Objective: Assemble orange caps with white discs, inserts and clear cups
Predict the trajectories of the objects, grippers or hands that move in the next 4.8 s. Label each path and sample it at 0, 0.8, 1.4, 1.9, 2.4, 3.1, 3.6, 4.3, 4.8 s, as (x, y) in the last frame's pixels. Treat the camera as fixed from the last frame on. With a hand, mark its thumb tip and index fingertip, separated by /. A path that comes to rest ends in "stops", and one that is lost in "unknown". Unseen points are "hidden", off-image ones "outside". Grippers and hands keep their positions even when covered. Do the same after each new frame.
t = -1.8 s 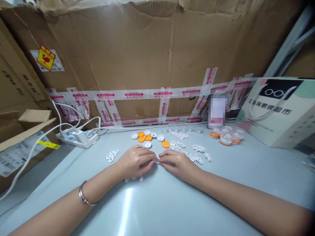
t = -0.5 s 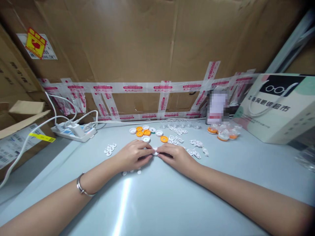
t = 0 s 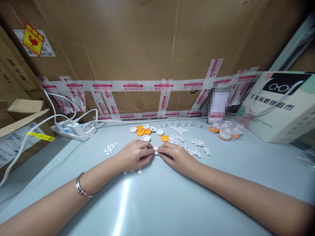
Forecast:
left hand: (151, 156)/(157, 153) (128, 155)/(133, 159) (131, 158)/(134, 159) (131, 154)/(134, 159) (151, 152)/(150, 154) (151, 153)/(152, 153) (152, 154)/(156, 153) (155, 154)/(155, 154) (153, 155)/(152, 156)
right hand: (161, 154)/(155, 155) (157, 157)/(156, 148) (158, 159)/(155, 151) (159, 159)/(156, 153) (156, 163)/(157, 153) (157, 157)/(152, 149) (157, 157)/(153, 149) (155, 161)/(154, 153) (156, 161)/(153, 154)

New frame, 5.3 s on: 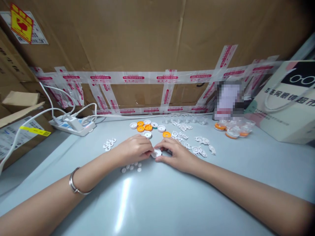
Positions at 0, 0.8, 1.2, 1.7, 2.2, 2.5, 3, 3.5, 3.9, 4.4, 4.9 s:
small white round insert: hidden hidden hidden hidden (139, 158) (140, 157) (148, 154) (157, 149) (160, 149) (157, 151) (156, 152)
left hand: (152, 152)/(152, 154) (153, 154)/(155, 155) (150, 152)/(155, 154) (136, 155)/(141, 157) (136, 156)/(139, 159) (137, 156)/(141, 159) (138, 156)/(141, 162) (154, 146)/(155, 146) (158, 149)/(157, 146) (157, 158)/(157, 150) (157, 158)/(156, 151)
right hand: (156, 159)/(154, 151) (156, 160)/(155, 151) (156, 160)/(155, 151) (157, 158)/(154, 144) (156, 160)/(159, 144) (157, 158)/(160, 143) (162, 149)/(161, 142) (163, 154)/(160, 151) (165, 150)/(160, 149) (162, 153)/(158, 156) (163, 154)/(157, 155)

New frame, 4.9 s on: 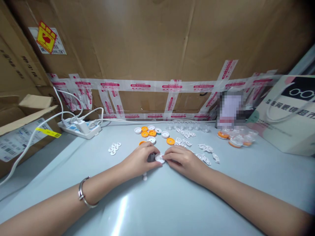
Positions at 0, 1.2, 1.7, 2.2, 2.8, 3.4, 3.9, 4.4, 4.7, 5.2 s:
orange cap: (142, 143) (142, 143) (142, 143) (147, 146) (156, 148) (155, 147) (159, 149) (163, 157) stops
left hand: (162, 164)/(161, 157) (163, 163)/(161, 158) (146, 133)/(148, 137) (150, 148)/(150, 145) (156, 148)/(161, 141) (155, 141)/(157, 142) (159, 152)/(160, 144) (164, 162)/(165, 156) (165, 165)/(164, 158) (165, 167)/(162, 158)
right hand: (168, 160)/(162, 161) (169, 161)/(164, 162) (172, 154)/(166, 154) (164, 168)/(163, 153) (164, 166)/(162, 154) (164, 165)/(162, 155) (164, 165)/(160, 158) stops

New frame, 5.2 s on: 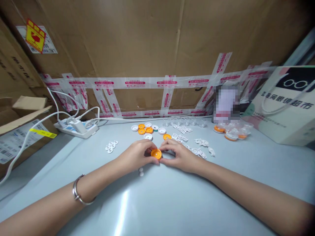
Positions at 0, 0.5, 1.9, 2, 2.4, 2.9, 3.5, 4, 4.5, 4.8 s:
white round disc base: hidden hidden hidden hidden (157, 159) (157, 159) (159, 151) stops
orange cap: (157, 154) (156, 154) (156, 154) (156, 154) (156, 154) (156, 155) (157, 147) (159, 147) (158, 150) (157, 150)
left hand: (160, 162)/(158, 154) (159, 161)/(159, 154) (158, 159)/(158, 154) (157, 159)/(158, 155) (154, 159)/(161, 152) (156, 160)/(159, 156) (159, 155)/(161, 142) (159, 151)/(163, 143) (158, 155)/(161, 146) (156, 154)/(162, 145)
right hand: (159, 161)/(157, 155) (160, 161)/(158, 155) (161, 161)/(158, 155) (161, 161)/(158, 154) (163, 158)/(156, 155) (161, 159)/(158, 155) (163, 148)/(156, 147) (163, 149)/(158, 148) (162, 151)/(156, 150) (162, 149)/(157, 151)

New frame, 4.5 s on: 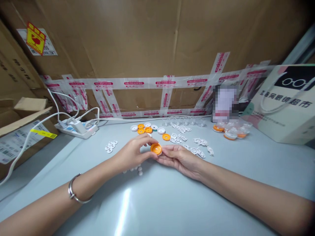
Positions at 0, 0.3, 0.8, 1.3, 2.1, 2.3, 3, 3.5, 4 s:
white round disc base: (158, 152) (158, 153) (158, 151) (159, 149) (159, 147) (159, 148) (158, 148) (158, 147) (160, 146)
right hand: (161, 150)/(154, 150) (160, 149)/(156, 150) (161, 149)/(156, 150) (162, 146)/(159, 147) (162, 146)/(158, 145) (162, 145)/(158, 145) (162, 146)/(157, 147) (162, 145)/(158, 146) (163, 142)/(159, 144)

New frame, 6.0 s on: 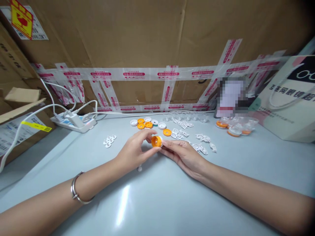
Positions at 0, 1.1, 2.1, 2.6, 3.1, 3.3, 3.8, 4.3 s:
white round disc base: (159, 142) (159, 146) (156, 152) (157, 155) stops
orange cap: (156, 142) (159, 142) (156, 148) (157, 150) stops
small pale plastic insert: hidden hidden hidden hidden (183, 126) (185, 129) (186, 129) (162, 138)
left hand: (159, 148)/(158, 138) (155, 138)/(162, 138) (155, 154)/(158, 139) (154, 149)/(156, 139) (152, 142)/(155, 141) (152, 143)/(155, 143) (152, 143)/(156, 144) (157, 146)/(160, 134)
right hand: (163, 141)/(158, 141) (163, 139)/(158, 141) (158, 152)/(157, 151) (199, 118)/(196, 118) (186, 128)/(181, 125) (186, 128)/(186, 131) (187, 130)/(185, 131) (166, 140)/(165, 139)

